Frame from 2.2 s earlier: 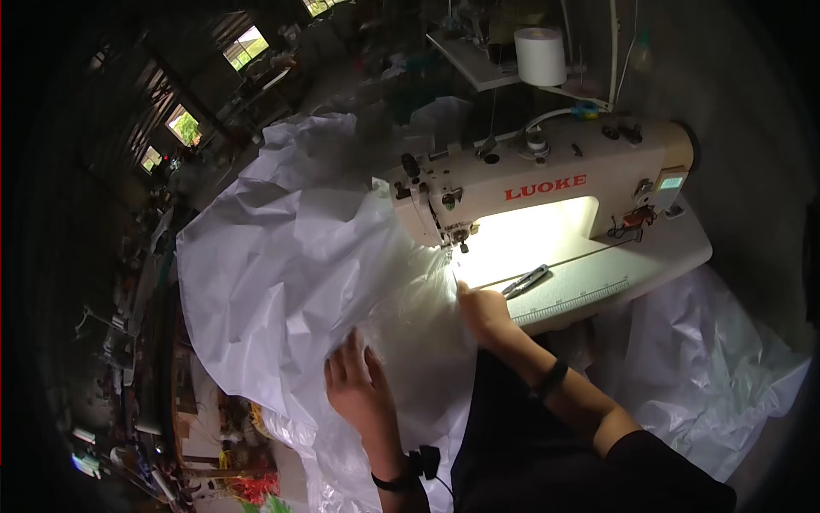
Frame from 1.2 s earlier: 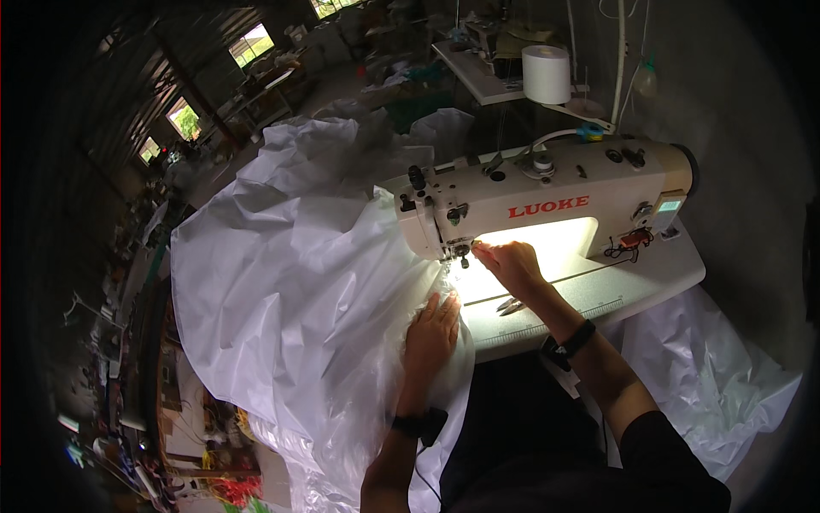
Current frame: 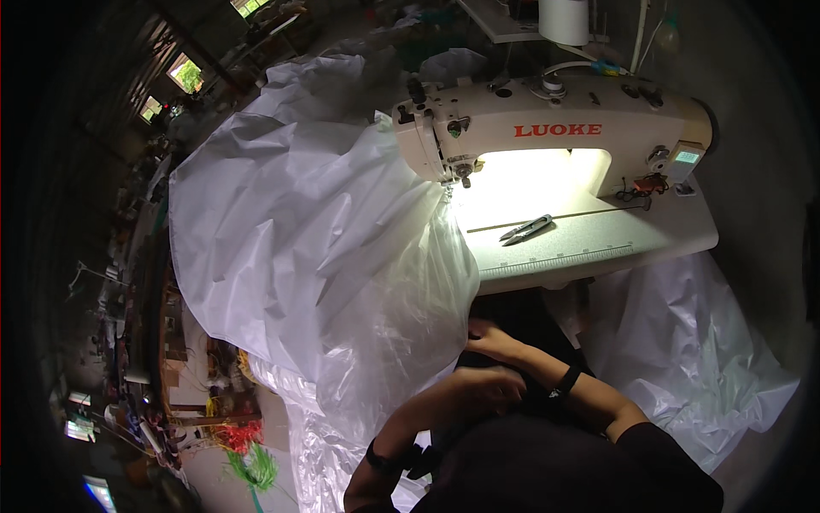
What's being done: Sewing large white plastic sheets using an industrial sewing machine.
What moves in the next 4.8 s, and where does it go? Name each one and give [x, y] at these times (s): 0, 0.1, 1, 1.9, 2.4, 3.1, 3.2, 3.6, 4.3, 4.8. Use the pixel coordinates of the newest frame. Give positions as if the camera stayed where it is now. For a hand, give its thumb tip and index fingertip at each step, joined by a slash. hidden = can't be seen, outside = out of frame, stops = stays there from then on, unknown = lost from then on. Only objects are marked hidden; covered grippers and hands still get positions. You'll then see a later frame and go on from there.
large white plastic sheet: [327, 250] [326, 249] [315, 291] [348, 327] [345, 328] [352, 338] [354, 330] [338, 345] [335, 259] [333, 275]
left hand: [498, 409]/[517, 396] [452, 380]/[467, 356] [356, 439]/[348, 440] [400, 438]/[376, 406] [248, 486]/[247, 480] [370, 422]/[366, 405] [377, 418]/[374, 404] [361, 431]/[359, 429] [361, 384]/[362, 373] [279, 359]/[274, 354]
right hand: [455, 347]/[451, 328] [461, 361]/[449, 350] [476, 407]/[467, 390] [466, 406]/[453, 387] [639, 278]/[634, 280] [443, 385]/[428, 366] [428, 385]/[421, 369] [451, 411]/[454, 405] [509, 357]/[510, 347] [442, 361]/[437, 342]

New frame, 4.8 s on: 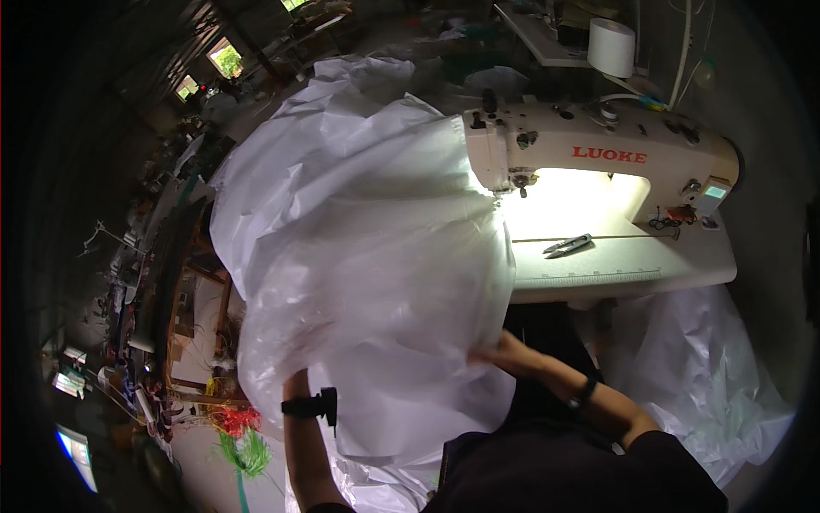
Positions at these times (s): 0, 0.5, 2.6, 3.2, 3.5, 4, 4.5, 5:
large white plastic sheet: [372, 269] [386, 270] [395, 253] [391, 242] [388, 232] [394, 244] [397, 263] [401, 260]
left hand: [300, 347]/[295, 341] [459, 382]/[502, 387] [357, 310]/[352, 307] [340, 266]/[335, 265] [339, 232]/[334, 229] [371, 302]/[372, 278] [476, 367]/[469, 341] [505, 419]/[507, 418]
right hand: [473, 364]/[468, 346] [530, 387]/[529, 381] [534, 319]/[539, 305] [512, 337]/[507, 302] [511, 288]/[507, 260] [519, 368]/[521, 342] [533, 384]/[527, 373] [539, 344]/[544, 311]

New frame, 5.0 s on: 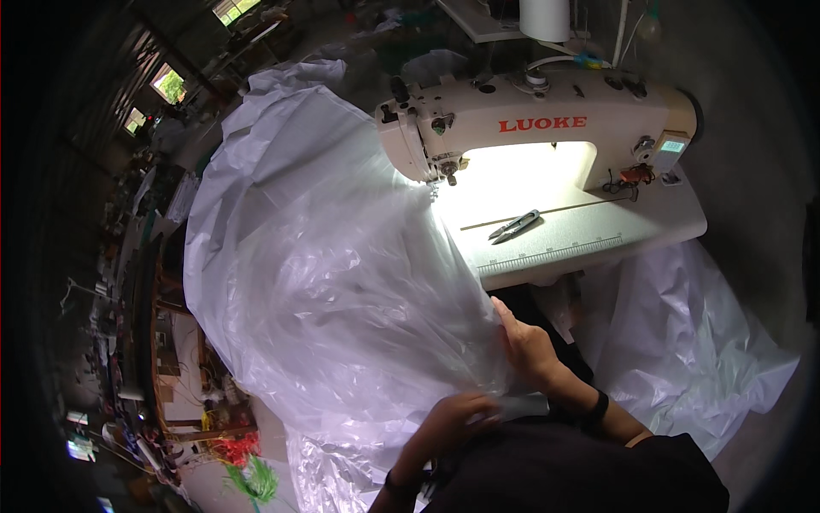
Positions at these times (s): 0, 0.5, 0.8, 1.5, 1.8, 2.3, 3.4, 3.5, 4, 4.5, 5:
large white plastic sheet: [343, 269] [339, 263] [333, 267] [330, 256] [327, 259] [317, 258] [330, 255] [331, 255] [331, 251] [323, 246] [315, 239]
left hand: [481, 412]/[482, 411] [331, 401]/[335, 386] [255, 417]/[246, 407] [354, 381]/[342, 378] [376, 312]/[372, 296] [354, 295]/[336, 279] [425, 406]/[434, 386] [421, 405]/[431, 384] [313, 397]/[313, 374] [246, 339]/[241, 338] [262, 285]/[259, 283]
right hand: [500, 333]/[500, 298] [497, 351]/[483, 313] [472, 325]/[461, 288] [472, 326]/[479, 288] [477, 337]/[479, 302] [478, 341]/[477, 312] [478, 324]/[494, 272] [480, 321]/[492, 270] [492, 318]/[494, 281] [472, 304]/[462, 276] [445, 260]/[439, 239]

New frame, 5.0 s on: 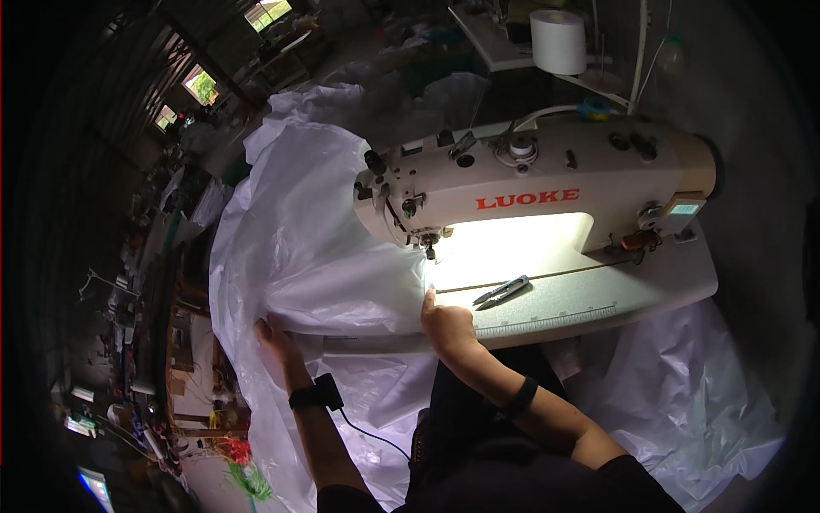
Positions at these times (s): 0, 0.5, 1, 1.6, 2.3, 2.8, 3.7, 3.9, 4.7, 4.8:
large white plastic sheet: [320, 276] [313, 259] [298, 277] [298, 274] [298, 275] [300, 271] [300, 277] [290, 275] [290, 275] [304, 296]
left hand: [268, 315]/[267, 312] [287, 293]/[275, 286] [414, 310]/[419, 296] [431, 274]/[418, 269] [430, 277]/[423, 273] [429, 265]/[422, 266] [420, 252]/[420, 244] [385, 302]/[383, 276] [301, 332]/[271, 297] [264, 290]/[228, 269]
right hand: [437, 312]/[433, 291] [444, 290]/[442, 271] [455, 292]/[445, 278] [449, 290]/[441, 268] [442, 269]/[448, 268] [454, 276]/[446, 268] [453, 266]/[448, 255] [436, 321]/[442, 319] [437, 391]/[448, 369] [421, 391]/[423, 370]

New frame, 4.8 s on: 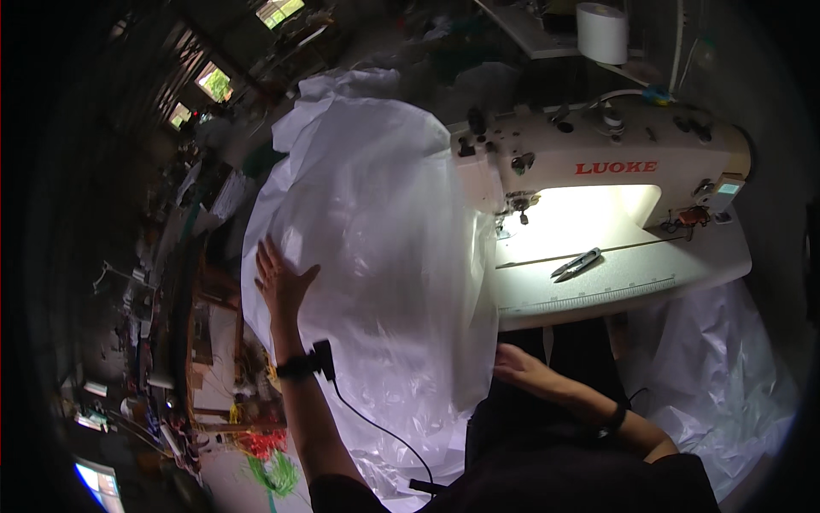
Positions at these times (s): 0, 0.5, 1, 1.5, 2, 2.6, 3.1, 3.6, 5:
large white plastic sheet: [372, 269] [387, 336] [377, 371] [396, 378] [380, 369] [368, 339] [364, 336] [380, 325] [382, 300]
left hand: [310, 270]/[271, 247] [251, 387]/[244, 381] [241, 476]/[242, 463] [230, 462]/[231, 452] [223, 443]/[225, 438] [217, 418]/[222, 418] [199, 395]/[208, 400] [199, 376]/[202, 381] [356, 314]/[340, 287]
right hand: [493, 371]/[489, 351] [519, 427]/[510, 428] [541, 372]/[566, 330] [554, 396]/[564, 397] [543, 372]/[537, 337] [517, 333]/[512, 301] [493, 371]/[507, 336] [540, 413]/[532, 403] [494, 388]/[491, 376]

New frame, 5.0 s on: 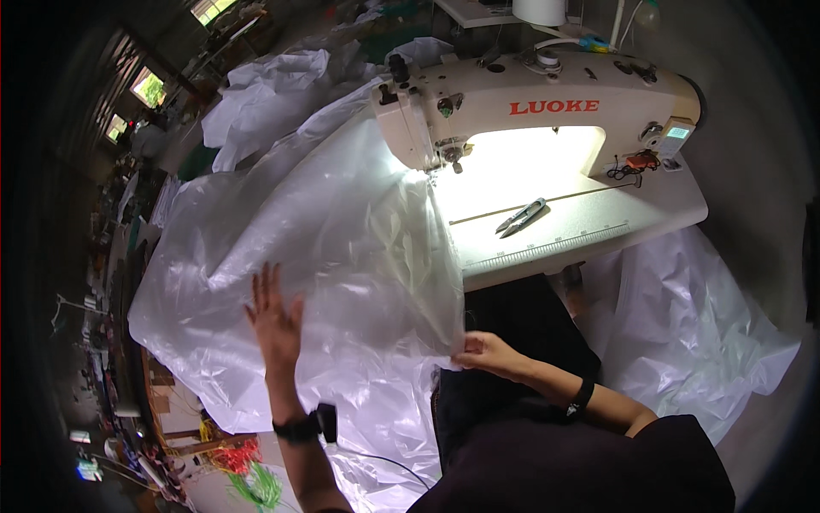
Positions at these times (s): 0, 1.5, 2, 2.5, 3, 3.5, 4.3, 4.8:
large white plastic sheet: [314, 276] [335, 278] [329, 271] [310, 255] [304, 246] [328, 272] [327, 275] [319, 268]
left hand: [294, 300]/[273, 273] [338, 386]/[318, 371] [358, 360]/[354, 348] [238, 374]/[230, 362] [264, 320]/[255, 324] [286, 318]/[266, 302] [334, 408]/[326, 407] [248, 346]/[235, 345]
right hand: [452, 359]/[446, 348] [524, 326]/[522, 295] [522, 334]/[517, 300] [475, 334]/[464, 296] [451, 281]/[450, 248] [500, 374]/[491, 369] [508, 350]/[498, 310] [461, 292]/[453, 253]

